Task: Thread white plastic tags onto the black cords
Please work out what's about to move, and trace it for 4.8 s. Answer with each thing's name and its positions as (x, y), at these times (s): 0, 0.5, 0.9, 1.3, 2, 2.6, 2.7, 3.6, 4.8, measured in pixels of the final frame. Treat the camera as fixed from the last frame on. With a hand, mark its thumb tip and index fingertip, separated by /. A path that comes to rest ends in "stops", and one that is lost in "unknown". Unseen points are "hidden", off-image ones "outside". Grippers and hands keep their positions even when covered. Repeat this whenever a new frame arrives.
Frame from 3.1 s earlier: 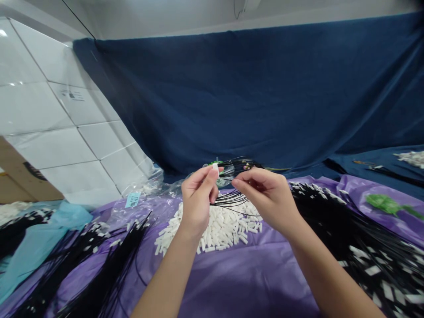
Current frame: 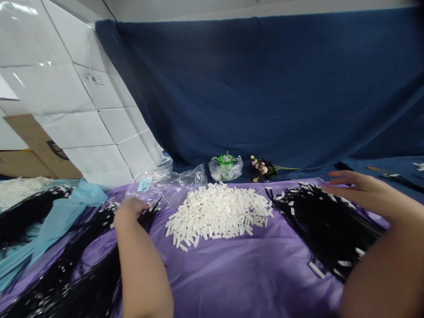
black cord bundle with white end tags: hidden hidden hidden (248, 224) (248, 224) (259, 221) (258, 218) (246, 228) (252, 222)
right hand: (323, 187)/(327, 178) (308, 187)/(307, 176) (298, 186)/(296, 175) (262, 190)/(253, 186) unknown

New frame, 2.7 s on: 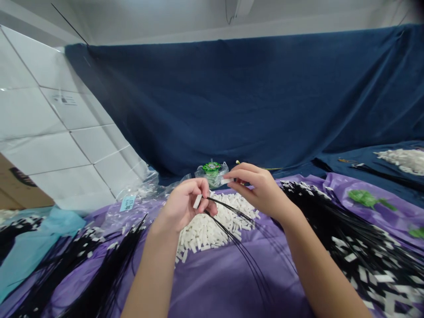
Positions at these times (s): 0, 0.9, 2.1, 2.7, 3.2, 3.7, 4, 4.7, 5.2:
black cord bundle with white end tags: (229, 224) (220, 236) (224, 229) (223, 229) (223, 228) (224, 228) (221, 229) (217, 226) (221, 227)
small white plastic tag: (227, 181) (224, 186) (214, 176) (215, 179) (214, 179) (214, 179) (212, 179) (205, 173) (210, 176)
left hand: (203, 195)/(206, 197) (223, 181)/(220, 197) (212, 173)/(212, 190) (213, 175)/(213, 192) (213, 174)/(214, 193) (211, 175)/(212, 193) (209, 175)/(210, 194) (204, 170)/(204, 188) (209, 172)/(209, 189)
right hand: (230, 184)/(223, 180) (225, 192)/(222, 177) (219, 203)/(221, 209) (219, 203)/(222, 208) (213, 201)/(220, 210) (216, 197)/(218, 207) (219, 206)/(220, 212) (280, 188)/(278, 191) (274, 154)/(271, 155)

